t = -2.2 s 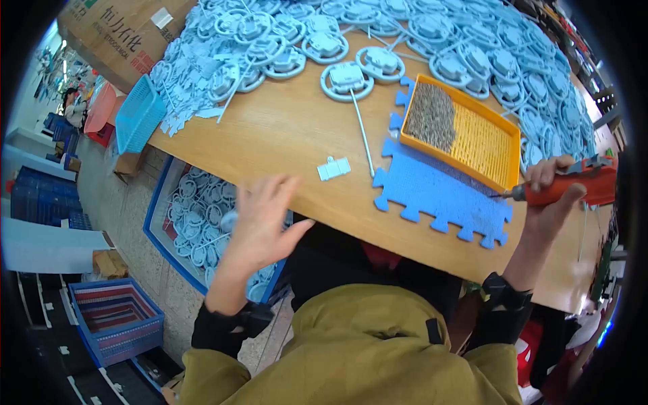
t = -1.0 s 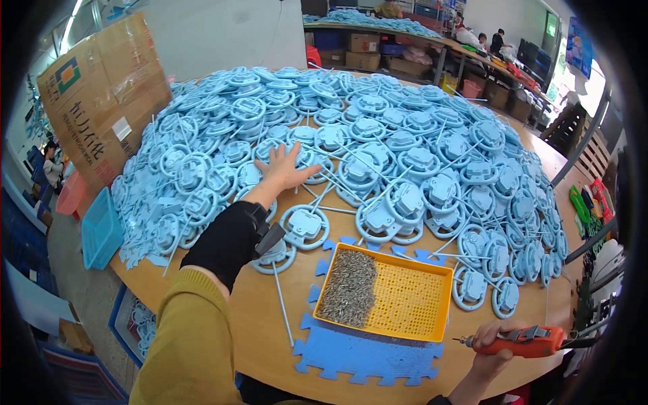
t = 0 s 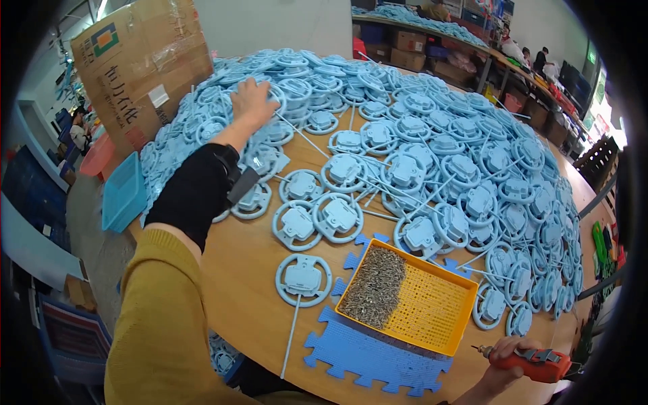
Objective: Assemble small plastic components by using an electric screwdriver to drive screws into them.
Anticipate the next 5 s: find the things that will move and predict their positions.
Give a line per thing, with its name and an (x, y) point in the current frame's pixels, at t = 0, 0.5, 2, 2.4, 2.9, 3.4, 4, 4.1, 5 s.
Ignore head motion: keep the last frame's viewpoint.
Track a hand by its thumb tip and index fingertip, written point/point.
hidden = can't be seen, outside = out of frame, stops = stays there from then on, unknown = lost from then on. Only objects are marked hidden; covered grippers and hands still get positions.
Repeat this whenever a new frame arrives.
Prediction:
orange electric screwdriver: (531, 361) (535, 379) (511, 346) (579, 303) (586, 303) (583, 310) (587, 301) (585, 302) (582, 311)
light blue plastic steering wheel without cover: hidden hidden hidden hidden (604, 294) (604, 294) hidden hidden (309, 198)
light blue plastic steering wheel with antenna: hidden hidden hidden hidden (574, 247) (569, 256) (562, 240) (562, 218) (329, 240)
left hand: (275, 106)/(270, 89) (333, 133)/(324, 126) (435, 246)/(459, 215) (541, 306)/(561, 295) (560, 272)/(573, 273) (560, 278)/(561, 277) (571, 234)/(572, 229) (572, 202)/(571, 200) (268, 230)/(281, 215)
right hand: (517, 375)/(524, 342) (523, 384)/(533, 355) (491, 378)/(510, 342) (567, 331)/(576, 310) (578, 318)/(587, 298) (574, 328)/(582, 310) (576, 332)/(579, 310) (574, 334)/(577, 310) (557, 336)/(569, 312)

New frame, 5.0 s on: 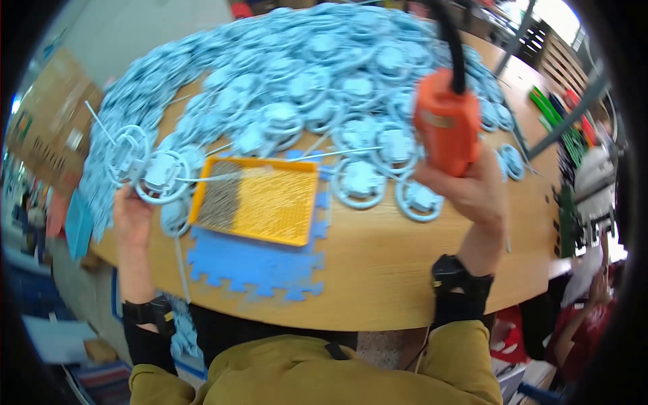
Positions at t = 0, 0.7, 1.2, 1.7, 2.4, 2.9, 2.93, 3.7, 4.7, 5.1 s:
orange electric screwdriver: (447, 127) (388, 164) (303, 174) (307, 168) (325, 182) (348, 195) (336, 201) (211, 255) (211, 234) (268, 192)
light blue plastic steering wheel without cover: (129, 155) (155, 233) (162, 268) (209, 277) (96, 194) hidden hidden hidden hidden hidden
light blue plastic steering wheel with antenna: (162, 176) (190, 251) (192, 250) (192, 250) (192, 250) (182, 258) (184, 260) (247, 268) (248, 268) (181, 263)
left hand: (124, 187)/(132, 175) (156, 250)/(169, 240) (163, 282)/(170, 270) (229, 310)/(225, 289) (125, 178)/(108, 166) (176, 271)/(169, 243) (178, 274)/(173, 245) (249, 287)/(233, 252) (245, 286)/(232, 254) (176, 241)/(158, 214)
right hand: (413, 172)/(418, 135) (331, 182)/(349, 154) (269, 179)/(282, 162) (275, 172)/(288, 160) (303, 203)/(314, 149) (277, 206)/(297, 170) (262, 217)/(284, 186) (194, 280)/(213, 234) (198, 261)/(210, 231) (243, 202)/(256, 180)

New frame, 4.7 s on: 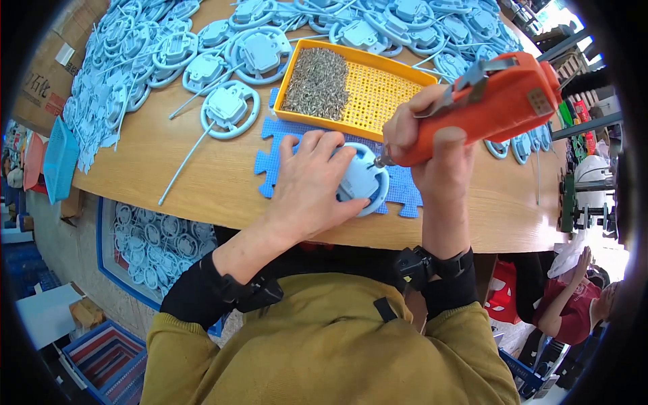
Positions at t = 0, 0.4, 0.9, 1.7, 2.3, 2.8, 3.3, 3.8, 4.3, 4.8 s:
orange electric screwdriver: (476, 109) (494, 91) (488, 91) (507, 105) (510, 105) (496, 135) (485, 127) (512, 129) (522, 147) (526, 151)
light blue plastic steering wheel with antenna: (355, 179) (240, 171) (240, 171) (240, 171) (240, 171) (240, 171) (240, 171) hidden hidden hidden
light blue plastic steering wheel with antenna: (230, 108) (230, 108) (257, 111) (358, 180) (363, 178) (366, 179) (341, 183) hidden hidden hidden
light blue plastic steering wheel with antenna: hidden hidden hidden hidden hidden hidden hidden (165, 53) (166, 44) (186, 35)
left hand: (356, 202)/(351, 157) (239, 138)/(219, 96) (246, 140)/(236, 87) (356, 204)/(353, 155) (367, 203)/(361, 153) (374, 199)/(366, 153) (348, 200)/(336, 156) (192, 98)/(186, 59) (176, 47)/(162, 22) (205, 42)/(216, 16)
right hand: (431, 141)/(419, 107) (472, 89)/(453, 74) (459, 88)/(448, 79) (492, 98)/(477, 86) (494, 99)/(482, 87) (483, 164)/(441, 117) (475, 148)/(434, 115) (505, 156)/(471, 108) (517, 165)/(494, 131) (506, 167)/(487, 131)

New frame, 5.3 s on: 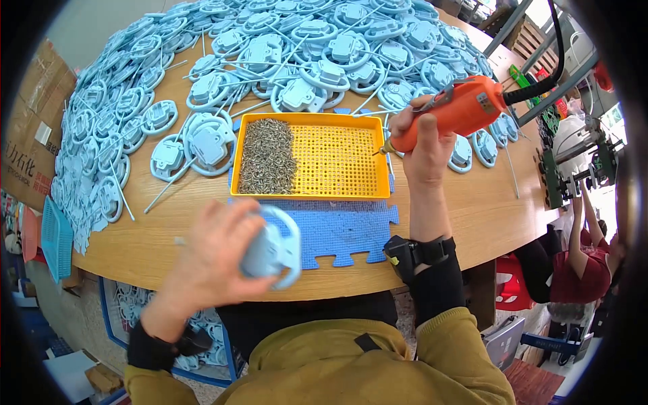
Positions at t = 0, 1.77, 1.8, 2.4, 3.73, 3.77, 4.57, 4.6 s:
orange electric screwdriver: (451, 113) (461, 145) (455, 138) (432, 137) (402, 206) (405, 207) (427, 275) (427, 276)
light blue plastic steering wheel with antenna: (265, 247) (232, 238) (221, 239) (215, 235) stops
light blue plastic steering wheel with antenna: (211, 143) (211, 143) (211, 143) (210, 139) (317, 239) (316, 239) (308, 242) (308, 242)
left hand: (267, 271)/(261, 221) (252, 254)/(223, 211) (233, 252)/(202, 206) (215, 154)/(203, 113) (327, 259)/(313, 217) (329, 259)/(315, 218) (331, 268)/(330, 264) (331, 269)/(330, 265)
right hand: (426, 117)/(416, 103) (465, 160)/(420, 123) (458, 146)/(420, 116) (416, 148)/(399, 127) (433, 242)/(364, 179) (446, 246)/(370, 179) (499, 334)/(413, 261) (500, 338)/(416, 264)

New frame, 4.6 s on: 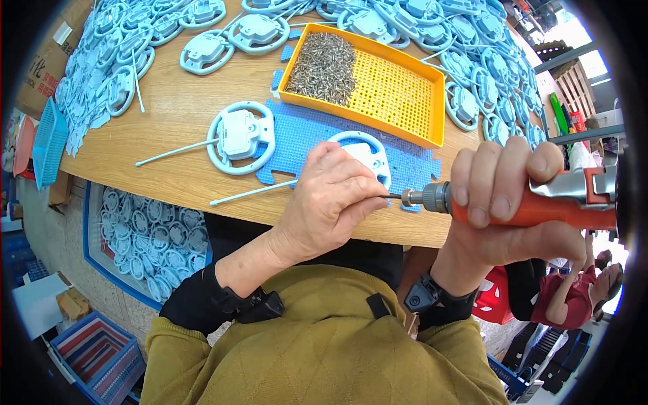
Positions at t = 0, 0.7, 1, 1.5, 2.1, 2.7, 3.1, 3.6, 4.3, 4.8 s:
orange electric screwdriver: (537, 199) (504, 134) (497, 121) (536, 140) (517, 107) (522, 107) (531, 160) (510, 138) (511, 104) (505, 100)
light blue plastic steering wheel with antenna: (241, 137) (241, 137) (241, 137) (137, 178) hidden hidden hidden hidden hidden hidden
light blue plastic steering wheel with antenna: (357, 164) (360, 168) (361, 167) (179, 208) hidden hidden hidden hidden hidden hidden
light blue plastic steering wheel with antenna: (259, 30) (259, 30) (259, 30) (259, 30) (283, 32) (373, 161) (375, 169) (370, 170) (266, 143) (266, 143)
light blue plastic steering wheel with antenna: (207, 51) (207, 51) (207, 51) (207, 51) (207, 51) (207, 51) (207, 51) (207, 51) (219, 81) (339, 133)
left hand: (377, 201)/(380, 195) (372, 193)/(368, 143) (373, 191)/(369, 141) (211, 222)/(194, 180) (256, 66)/(255, 28) (350, 227)/(358, 168) (380, 195)/(373, 147) (383, 193)/(373, 149) (213, 98)/(215, 61) (324, 169)/(320, 118)
right hand: (576, 283)/(548, 171) (510, 179)/(441, 110) (464, 148)/(436, 103) (557, 185)/(508, 110) (525, 125)/(483, 86) (527, 121)/(485, 81) (554, 223)/(491, 125) (505, 175)/(447, 119) (519, 120)/(474, 82) (508, 115)/(467, 84)

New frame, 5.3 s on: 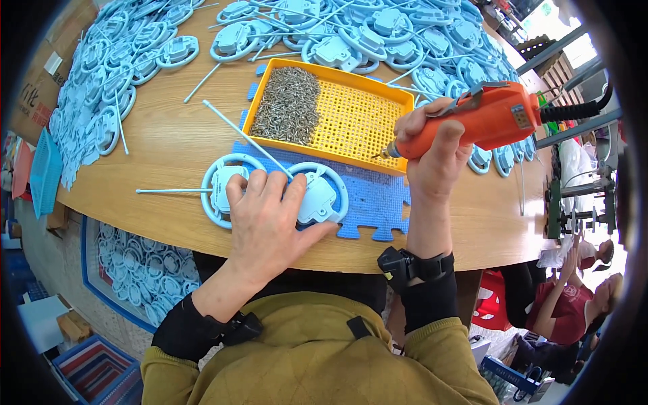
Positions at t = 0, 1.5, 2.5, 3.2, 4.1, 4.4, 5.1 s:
orange electric screwdriver: (471, 119) (501, 160) (494, 158) (541, 178) (552, 213) (555, 218) (532, 211)
light blue plastic steering wheel with antenna: (233, 190) (105, 249) hidden hidden hidden hidden hidden
light blue plastic steering wheel with antenna: (314, 197) (112, 251) hidden hidden hidden hidden hidden
light blue plastic steering wheel with antenna: hidden hidden hidden outside (487, 42) (487, 47) outside
left hand: (321, 229)/(303, 181) (141, 243)/(109, 218) (98, 135)/(77, 140) (257, 31)/outside (440, 52)/(458, 34) (423, 41)/(450, 42) outside
right hand: (460, 131)/(430, 106) (518, 195)/(470, 135) (498, 196)/(465, 145) (531, 195)/(508, 154) (536, 216)/(532, 186) (540, 223)/(535, 193) (505, 214)/(518, 191)

